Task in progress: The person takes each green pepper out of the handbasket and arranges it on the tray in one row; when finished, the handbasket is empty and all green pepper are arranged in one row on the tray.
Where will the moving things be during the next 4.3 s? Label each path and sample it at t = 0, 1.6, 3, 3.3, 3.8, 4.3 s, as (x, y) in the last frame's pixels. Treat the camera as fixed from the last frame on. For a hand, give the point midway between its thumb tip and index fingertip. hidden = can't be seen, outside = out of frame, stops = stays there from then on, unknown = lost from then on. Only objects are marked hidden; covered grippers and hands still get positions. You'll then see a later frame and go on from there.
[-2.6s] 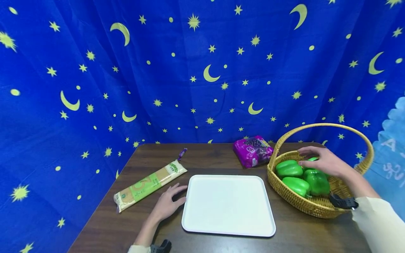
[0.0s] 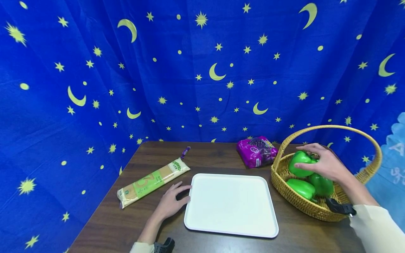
green bell pepper: (301, 164) (292, 170) (285, 171) (270, 174) (251, 181) (251, 184)
right hand: (295, 158) (288, 165) (281, 166) (265, 171) (246, 179) (248, 181)

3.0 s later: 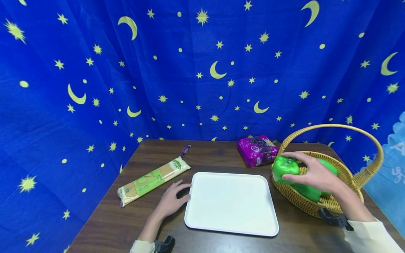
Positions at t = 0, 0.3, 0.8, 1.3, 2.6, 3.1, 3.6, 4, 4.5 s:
green bell pepper: (285, 170) (270, 173) (251, 180) (252, 183) (222, 172) (207, 171) (199, 171) stops
right hand: (281, 166) (265, 170) (246, 178) (248, 180) (223, 172) (207, 170) (200, 169) (200, 167) (209, 164)

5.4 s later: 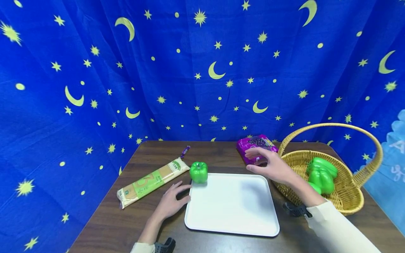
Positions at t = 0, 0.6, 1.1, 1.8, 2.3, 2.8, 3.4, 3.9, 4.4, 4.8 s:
green bell pepper: (323, 167) (323, 167) (323, 167) (323, 167) (323, 167) (319, 165) (317, 163) (312, 157) (307, 156) (298, 164)
right hand: (245, 161) (281, 160) (303, 152) (307, 152) (311, 156) (312, 161) (313, 156) (315, 151) (311, 151) (304, 161)

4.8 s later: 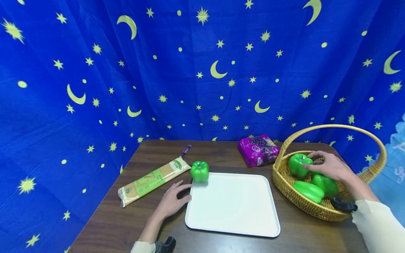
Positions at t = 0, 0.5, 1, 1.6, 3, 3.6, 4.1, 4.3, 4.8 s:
green bell pepper: (301, 165) (299, 165) (298, 165) (301, 163) (288, 166) (267, 170) (253, 171) (248, 171) (236, 173)
right hand: (306, 161) (302, 159) (296, 161) (300, 157) (287, 161) (265, 167) (251, 168) (246, 168) (234, 170)

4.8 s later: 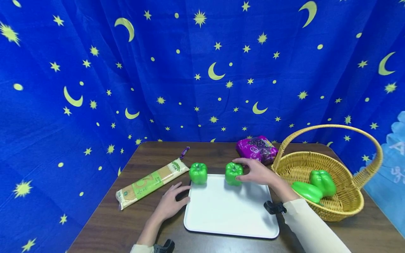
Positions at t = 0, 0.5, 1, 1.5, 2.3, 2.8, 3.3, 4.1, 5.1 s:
green bell pepper: (234, 174) (223, 174) (219, 173) stops
right hand: (233, 171) (223, 171) (218, 170) (215, 170) (216, 168) (227, 166) (249, 166) (293, 164) (318, 172)

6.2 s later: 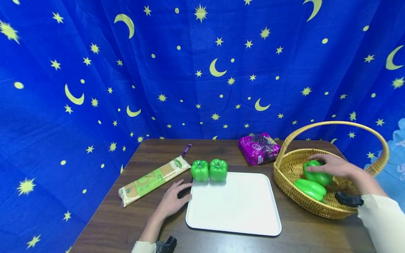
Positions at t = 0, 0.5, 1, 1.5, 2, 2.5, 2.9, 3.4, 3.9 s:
green bell pepper: (318, 173) (311, 171) (311, 171) (311, 167) (312, 166) (317, 165) (320, 156) (317, 155) (314, 158)
right hand: (307, 165) (311, 165) (309, 165) (309, 163) (313, 162) (320, 160) (323, 151) (316, 149) (312, 150)

